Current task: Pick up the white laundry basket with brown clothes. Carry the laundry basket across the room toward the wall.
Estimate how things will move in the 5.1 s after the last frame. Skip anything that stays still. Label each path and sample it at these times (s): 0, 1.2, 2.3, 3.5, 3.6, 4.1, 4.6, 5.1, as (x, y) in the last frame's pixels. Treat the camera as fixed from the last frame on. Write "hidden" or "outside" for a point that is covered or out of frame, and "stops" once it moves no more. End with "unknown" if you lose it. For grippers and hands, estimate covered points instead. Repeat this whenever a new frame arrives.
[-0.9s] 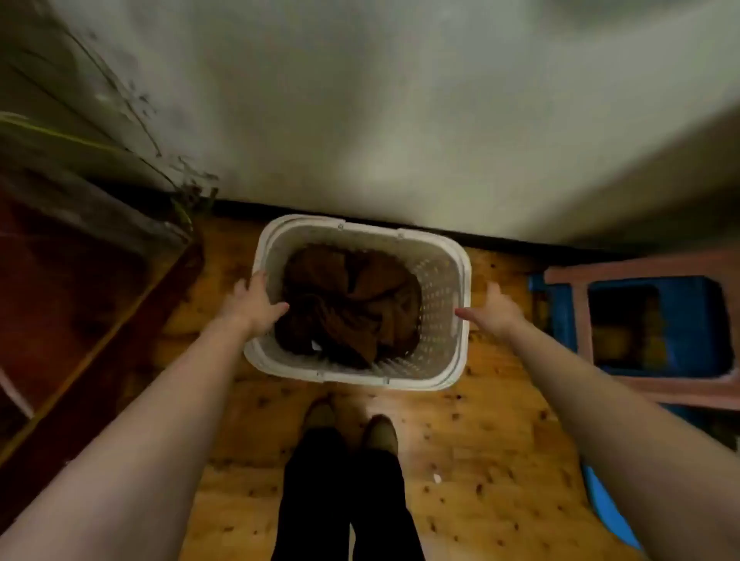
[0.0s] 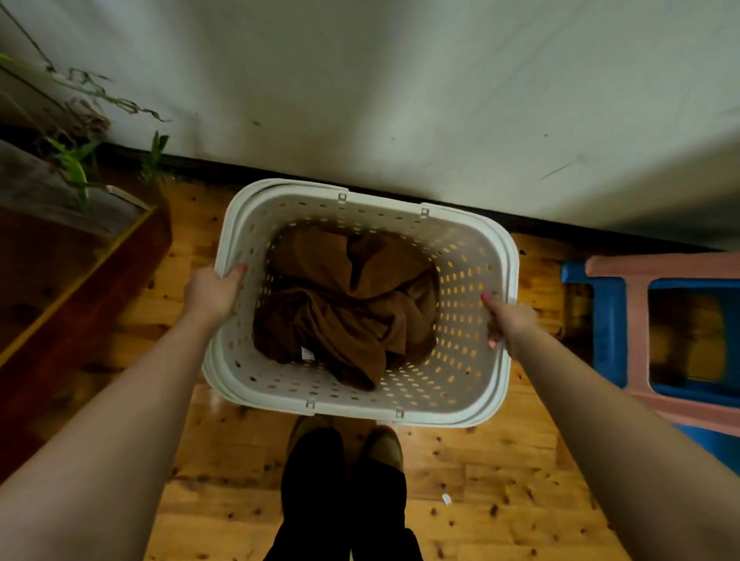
white laundry basket with brown clothes: (362, 303) hidden hidden hidden hidden hidden hidden outside

